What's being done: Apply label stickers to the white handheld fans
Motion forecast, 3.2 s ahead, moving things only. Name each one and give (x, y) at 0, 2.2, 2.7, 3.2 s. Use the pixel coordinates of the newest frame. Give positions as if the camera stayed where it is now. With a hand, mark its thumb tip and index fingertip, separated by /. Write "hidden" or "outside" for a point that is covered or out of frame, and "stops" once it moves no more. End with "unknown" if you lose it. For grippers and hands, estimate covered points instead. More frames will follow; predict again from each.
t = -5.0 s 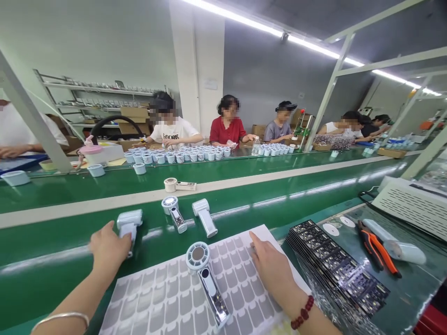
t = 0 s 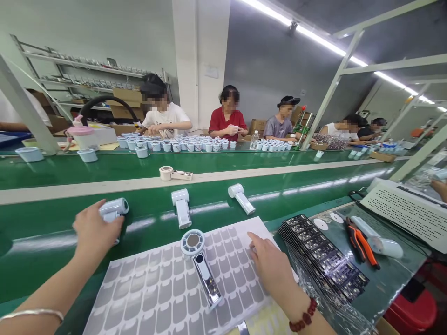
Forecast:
pale blue-white handheld fan: (113, 214) (119, 257) stops
pale blue-white handheld fan: (200, 264) outside outside outside
left hand: (133, 217)/(126, 203) outside unknown
right hand: (258, 251)/(249, 235) outside/(187, 320) outside outside

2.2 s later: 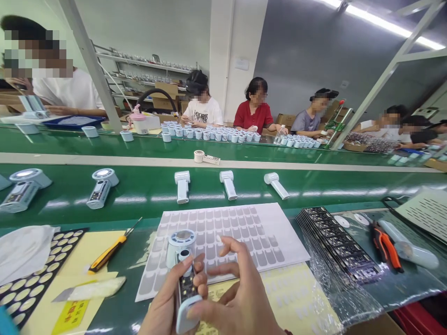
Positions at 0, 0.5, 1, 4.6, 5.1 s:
pale blue-white handheld fan: (184, 272) (193, 266) (202, 260) (199, 184) (199, 184)
right hand: (193, 306)/(219, 246) (239, 294)/(235, 300) (211, 303)/(211, 302) (242, 284)/(243, 283) (240, 312)/(243, 314)

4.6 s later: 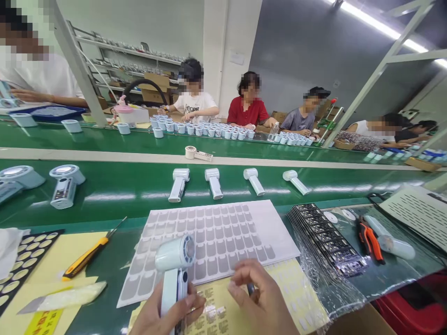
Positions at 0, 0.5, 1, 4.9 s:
pale blue-white handheld fan: hidden hidden (184, 259) (182, 181)
right hand: (232, 285)/(233, 284) (229, 313)/(232, 316) (191, 302)/(196, 302) (232, 322)/(238, 325)

